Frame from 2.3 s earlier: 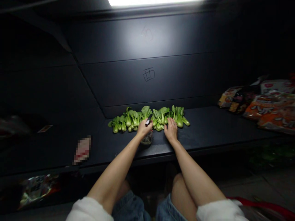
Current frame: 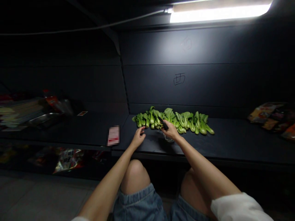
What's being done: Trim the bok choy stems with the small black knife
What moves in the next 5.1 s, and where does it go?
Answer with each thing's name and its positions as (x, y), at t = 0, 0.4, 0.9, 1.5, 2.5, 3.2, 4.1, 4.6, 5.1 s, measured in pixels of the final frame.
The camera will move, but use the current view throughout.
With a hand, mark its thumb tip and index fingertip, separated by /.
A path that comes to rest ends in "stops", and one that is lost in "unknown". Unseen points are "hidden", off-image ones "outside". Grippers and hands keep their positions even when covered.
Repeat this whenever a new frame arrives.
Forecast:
clear spray bottle with black nozzle: (168, 133) (168, 136) (168, 138) (182, 133) (185, 132) stops
left hand: (144, 135)/(145, 128) (142, 135)/(144, 128) (145, 133)/(147, 127) (150, 131)/(150, 123) (157, 121)/(144, 106) (142, 128)/(130, 124) (143, 129)/(139, 127) (158, 130)/(157, 137) (149, 123)/(150, 135)
right hand: (162, 128)/(160, 123) (160, 128)/(161, 127) (160, 132)/(160, 129) (176, 124)/(178, 123) (170, 120)/(180, 105) (165, 129)/(173, 118) (165, 132)/(166, 124) (164, 133)/(164, 135) (172, 121)/(170, 134)

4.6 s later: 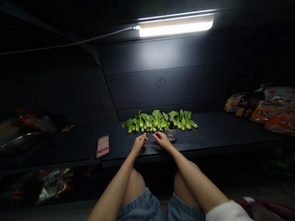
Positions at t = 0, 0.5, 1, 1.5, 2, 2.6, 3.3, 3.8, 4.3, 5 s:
clear spray bottle with black nozzle: (171, 132) (171, 132) (171, 132) (171, 132) (171, 132) (171, 131) (170, 132) (176, 134) (181, 134) (181, 133)
left hand: (146, 133)/(147, 140) (137, 127)/(139, 139) (140, 121)/(141, 134) (141, 120)/(143, 133) (143, 120)/(150, 126) (151, 122)/(154, 125) (156, 127)/(155, 126) (152, 127)/(151, 126) (151, 128)/(151, 126) (149, 128)/(149, 127)
right hand: (152, 135)/(153, 137) (159, 122)/(158, 135) (158, 117)/(158, 129) (158, 118)/(157, 130) (155, 128)/(155, 132) (167, 121)/(172, 114) (164, 123)/(166, 121) (168, 123)/(170, 125) (174, 130)/(171, 127) (174, 129)/(173, 126)

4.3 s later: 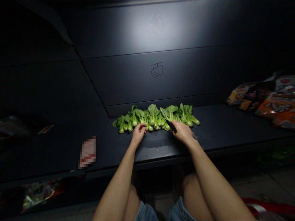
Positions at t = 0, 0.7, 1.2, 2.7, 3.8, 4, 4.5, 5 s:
clear spray bottle with black nozzle: (182, 134) (182, 133) (190, 133) (177, 138) (161, 137) (160, 138) (155, 140) (154, 143)
left hand: (146, 127)/(146, 125) (144, 128)/(144, 125) (144, 127)/(144, 125) (140, 127)/(140, 125) (134, 129)/(137, 127) (134, 129)/(136, 126) (129, 129)/(131, 126) (128, 130)/(129, 126)
right hand: (173, 129)/(170, 125) (174, 128)/(172, 125) (182, 124)/(182, 122) (168, 122)/(169, 125) (152, 123)/(154, 128) (149, 124)/(151, 127) (142, 129)/(144, 131) (139, 131)/(141, 133)

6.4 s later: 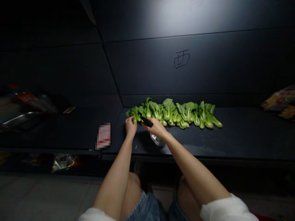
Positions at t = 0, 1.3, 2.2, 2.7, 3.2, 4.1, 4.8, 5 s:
clear spray bottle with black nozzle: (156, 135) (160, 135) (170, 135) (176, 134) (182, 135) (187, 135) (191, 136) (193, 136)
left hand: (134, 122)/(134, 117) (138, 122)/(140, 117) (145, 121)/(146, 115) (150, 120)/(151, 115) (152, 120)/(154, 114) (158, 119)/(158, 112) (170, 121)/(168, 113) (170, 121)/(169, 113)
right hand: (142, 124)/(143, 124) (147, 124)/(149, 124) (157, 121)/(158, 123) (165, 119)/(166, 122) (170, 119)/(171, 122) (176, 119)/(176, 122) (181, 119)/(181, 122) (182, 119)/(182, 122)

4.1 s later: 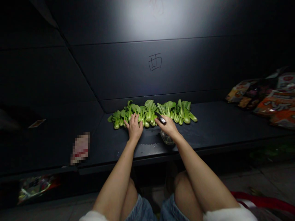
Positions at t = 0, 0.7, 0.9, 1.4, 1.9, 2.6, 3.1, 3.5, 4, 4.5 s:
clear spray bottle with black nozzle: (167, 133) (171, 134) (172, 134) (172, 134) (176, 133) (180, 133) (183, 134) (187, 133) (180, 133) (168, 135)
left hand: (140, 122)/(140, 114) (151, 122)/(150, 114) (152, 122)/(151, 115) (150, 120)/(149, 114) (147, 120)/(146, 115) (147, 120)/(146, 114) (146, 120)/(145, 114) (146, 120)/(144, 114) (141, 120)/(140, 114) (136, 121)/(135, 115)
right hand: (155, 119)/(157, 122) (160, 119)/(161, 122) (161, 118)/(162, 122) (161, 119)/(162, 121) (165, 118)/(166, 121) (170, 117)/(172, 119) (174, 117)/(177, 118) (180, 116)/(181, 118) (171, 117)/(173, 119) (158, 120)/(160, 121)

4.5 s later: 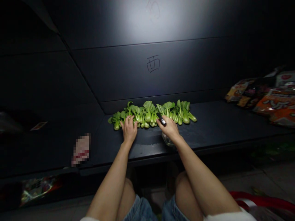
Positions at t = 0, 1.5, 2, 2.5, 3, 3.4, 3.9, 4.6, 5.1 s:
clear spray bottle with black nozzle: (168, 135) (151, 136) (145, 138) (141, 139) (137, 139) (136, 140) (139, 139) (148, 135) (155, 134)
left hand: (136, 122)/(135, 116) (126, 126)/(124, 121) (120, 126)/(118, 121) (116, 127)/(115, 122) (112, 128)/(113, 123) (110, 128)/(112, 124) (112, 127)/(113, 123) (115, 126)/(116, 122) (119, 125)/(121, 120)
right hand: (157, 120)/(159, 122) (139, 123)/(142, 124) (133, 126)/(137, 128) (129, 128)/(133, 129) (124, 129)/(127, 129) (122, 131)/(124, 130) (125, 129)/(128, 128) (136, 123)/(139, 124) (144, 122)/(146, 123)

